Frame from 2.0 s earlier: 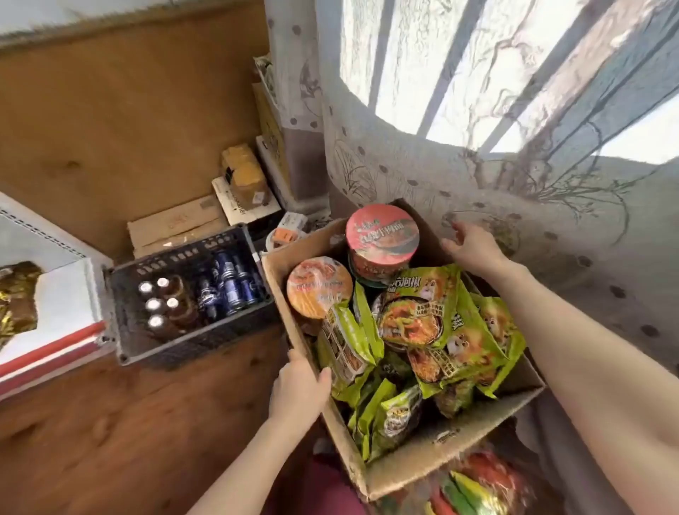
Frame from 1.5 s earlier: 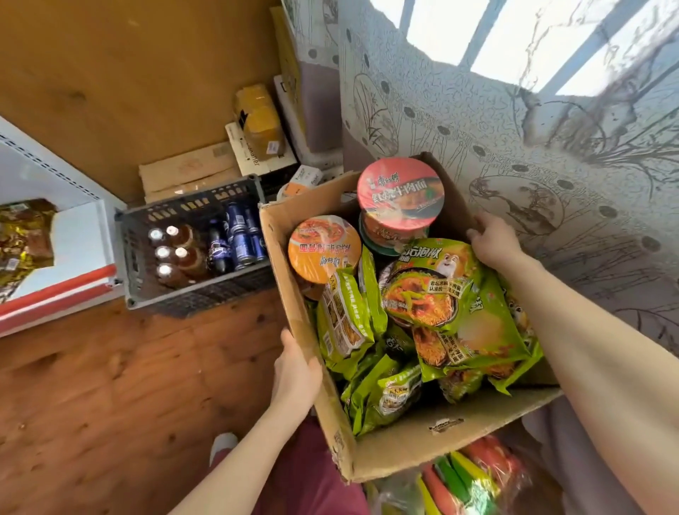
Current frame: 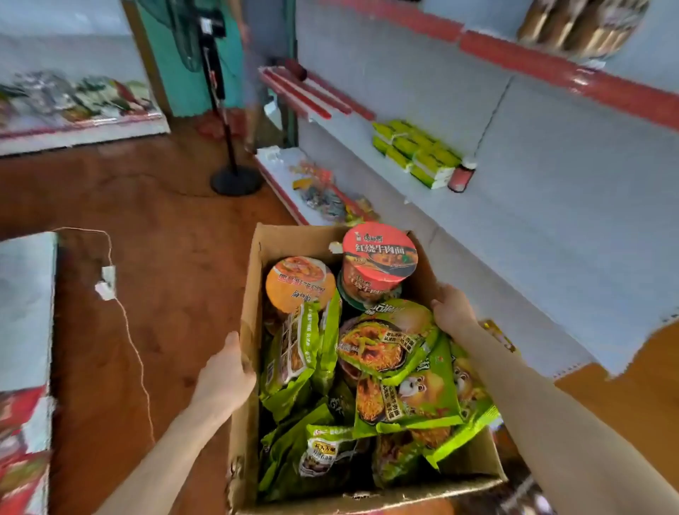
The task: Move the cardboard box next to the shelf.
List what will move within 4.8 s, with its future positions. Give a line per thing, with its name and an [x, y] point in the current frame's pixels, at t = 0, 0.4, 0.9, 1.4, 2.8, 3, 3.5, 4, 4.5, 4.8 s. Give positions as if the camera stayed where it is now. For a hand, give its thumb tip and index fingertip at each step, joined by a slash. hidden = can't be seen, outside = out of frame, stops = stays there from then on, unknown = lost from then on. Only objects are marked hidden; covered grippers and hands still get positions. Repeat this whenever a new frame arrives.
open cardboard box: [361, 366] [246, 202] [161, 109] [106, 56] outside outside outside outside outside outside
green instant noodle bag: [384, 340] [268, 201] [187, 121] [131, 73] outside outside outside outside outside outside
green instant noodle bag: [467, 401] [321, 207] [226, 121] [165, 67] outside outside outside outside outside outside
green instant noodle bag: [408, 393] [289, 224] [203, 135] [147, 82] outside outside outside outside outside outside
green instant noodle bag: [290, 359] [198, 232] [132, 141] [88, 89] outside outside outside outside outside outside
green instant noodle bag: [329, 340] [228, 218] [156, 133] [104, 83] outside outside outside outside outside outside
green instant noodle bag: [398, 459] [293, 260] [206, 160] [157, 103] outside outside outside hidden hidden hidden
left hand: [244, 361]/[233, 324] [162, 239]/[149, 225] [101, 139]/[92, 132] [62, 88]/[52, 85] outside outside outside outside outside outside
right hand: [433, 303]/[432, 294] [298, 174]/[300, 174] [213, 104]/[217, 107] [146, 57]/[148, 61] outside outside outside outside outside outside

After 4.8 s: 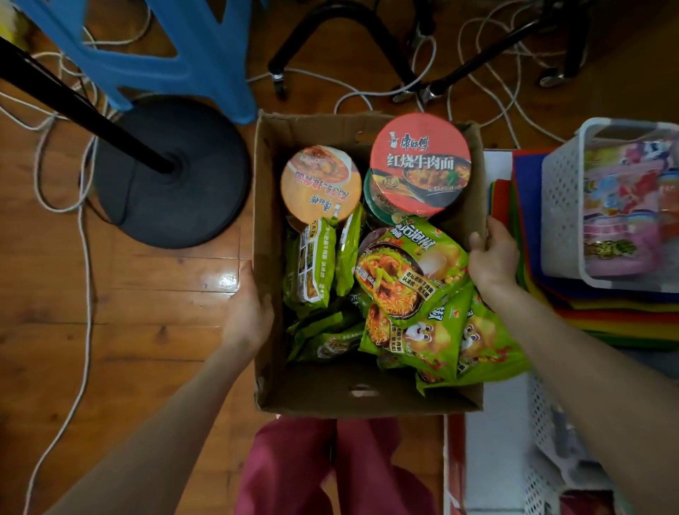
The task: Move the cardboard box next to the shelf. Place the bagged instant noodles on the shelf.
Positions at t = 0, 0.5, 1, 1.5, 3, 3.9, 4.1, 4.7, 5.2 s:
open cardboard box: [369, 263] [373, 262] [379, 280] [379, 280] [379, 280] hidden hidden hidden hidden
green instant noodle bag: [483, 342] [476, 341] [468, 342] [462, 344] hidden hidden hidden hidden hidden
left hand: [263, 295]/[250, 260] [276, 291]/[262, 260] [318, 295]/[296, 254] [419, 316]/[406, 269] unknown
right hand: [475, 233]/[479, 215] [474, 239]/[478, 223] [477, 254]/[481, 247] [466, 338]/[474, 339] unknown

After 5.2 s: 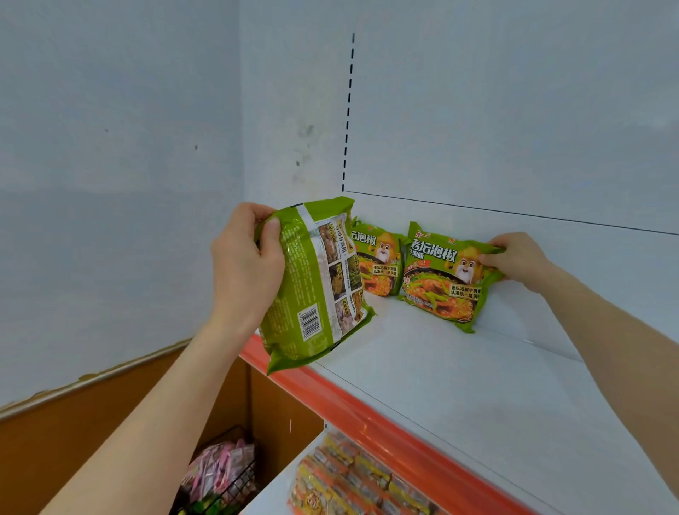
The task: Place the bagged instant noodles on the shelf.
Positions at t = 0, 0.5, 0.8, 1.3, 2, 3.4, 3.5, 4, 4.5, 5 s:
green instant noodle bag: [313, 281] [306, 279] [252, 296] [258, 296] [397, 308] [574, 318] [575, 319] outside stops
left hand: [272, 213]/[278, 211] [279, 206]/[286, 204] [302, 207]/[309, 206] [379, 296]/[380, 286] [378, 288]/[371, 289] [468, 399]/[434, 375] [467, 394]/[434, 374] [387, 423]/[374, 390] outside outside
right hand: [482, 260]/[478, 256] [496, 232]/[504, 225] [398, 199]/[398, 227] [380, 261]/[380, 245] [456, 264]/[458, 241] [591, 294]/[630, 289] [614, 283]/[669, 268] [408, 295]/[424, 276] [180, 417]/[193, 386] outside

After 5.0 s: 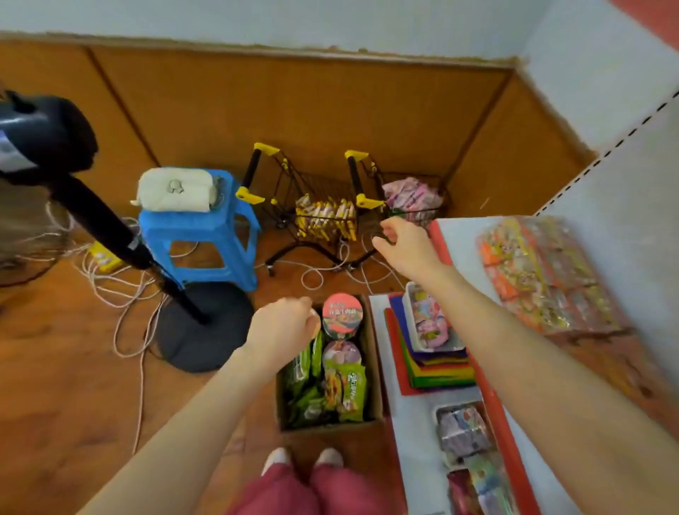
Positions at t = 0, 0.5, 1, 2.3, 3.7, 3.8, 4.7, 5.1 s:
green instant noodle bag: [345, 390] [345, 390] [344, 386] [356, 351] hidden hidden hidden hidden
green instant noodle bag: [299, 368] [299, 368] [305, 358] [305, 282] hidden hidden hidden hidden
left hand: [316, 310]/[307, 306] [298, 370]/[290, 368] [313, 378]/[298, 363] [278, 300]/[282, 292] unknown
right hand: [374, 238]/[381, 224] [358, 354]/[367, 347] [350, 375]/[361, 361] [367, 342]/[368, 339] unknown

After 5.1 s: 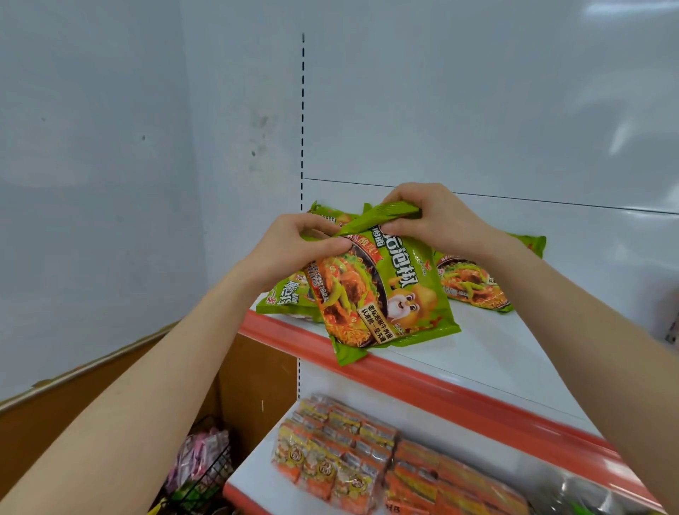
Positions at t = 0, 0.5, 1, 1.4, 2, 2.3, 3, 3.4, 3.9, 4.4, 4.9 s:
green instant noodle bag: [380, 285] [365, 221] [338, 215] [327, 236] stops
green instant noodle bag: [289, 297] [289, 297] [318, 290] [296, 272] [298, 256] [335, 245] [384, 248] [385, 252] [387, 254] stops
left hand: [351, 240]/[344, 230] [325, 206]/[320, 216] [293, 283]/[269, 292] [261, 246]/[254, 260] [267, 228]/[262, 239] [307, 213]/[304, 219] [339, 302]/[322, 315] [339, 304]/[322, 312] [339, 299]/[321, 318] [337, 302]/[320, 318] [340, 293]/[318, 308]
right hand: [378, 222]/[375, 210] [402, 220]/[407, 207] [366, 198]/[370, 185] [344, 221]/[349, 210] [348, 207]/[354, 199] [356, 210]/[350, 203] [400, 235]/[415, 238] [402, 239]/[415, 244] [407, 240]/[423, 234] [422, 238]/[427, 248] [416, 232]/[415, 222]

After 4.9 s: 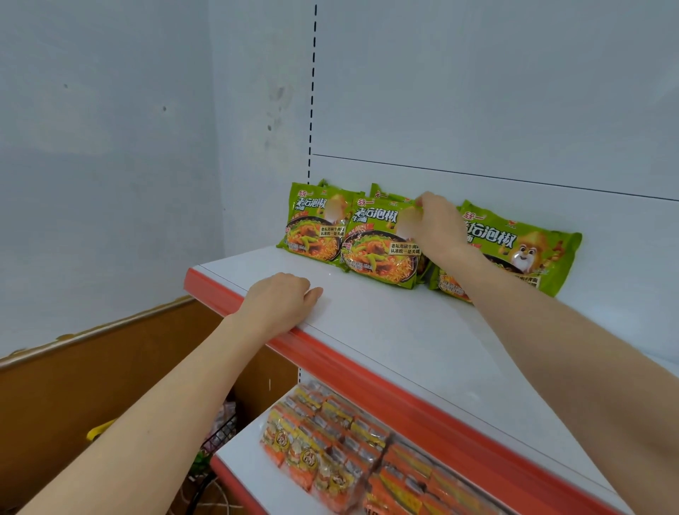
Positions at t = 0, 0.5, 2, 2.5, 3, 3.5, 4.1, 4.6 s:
green instant noodle bag: hidden hidden outside outside outside outside outside [163, 453]
green instant noodle bag: hidden hidden outside outside outside outside [266, 473] [451, 254]
left hand: [321, 279]/[299, 294] [201, 358]/[186, 356] outside outside outside outside outside [113, 367]/[90, 401]
right hand: [420, 217]/[420, 206] [224, 228]/[227, 218] outside outside outside outside [313, 456]/[334, 453] [491, 238]/[503, 246]

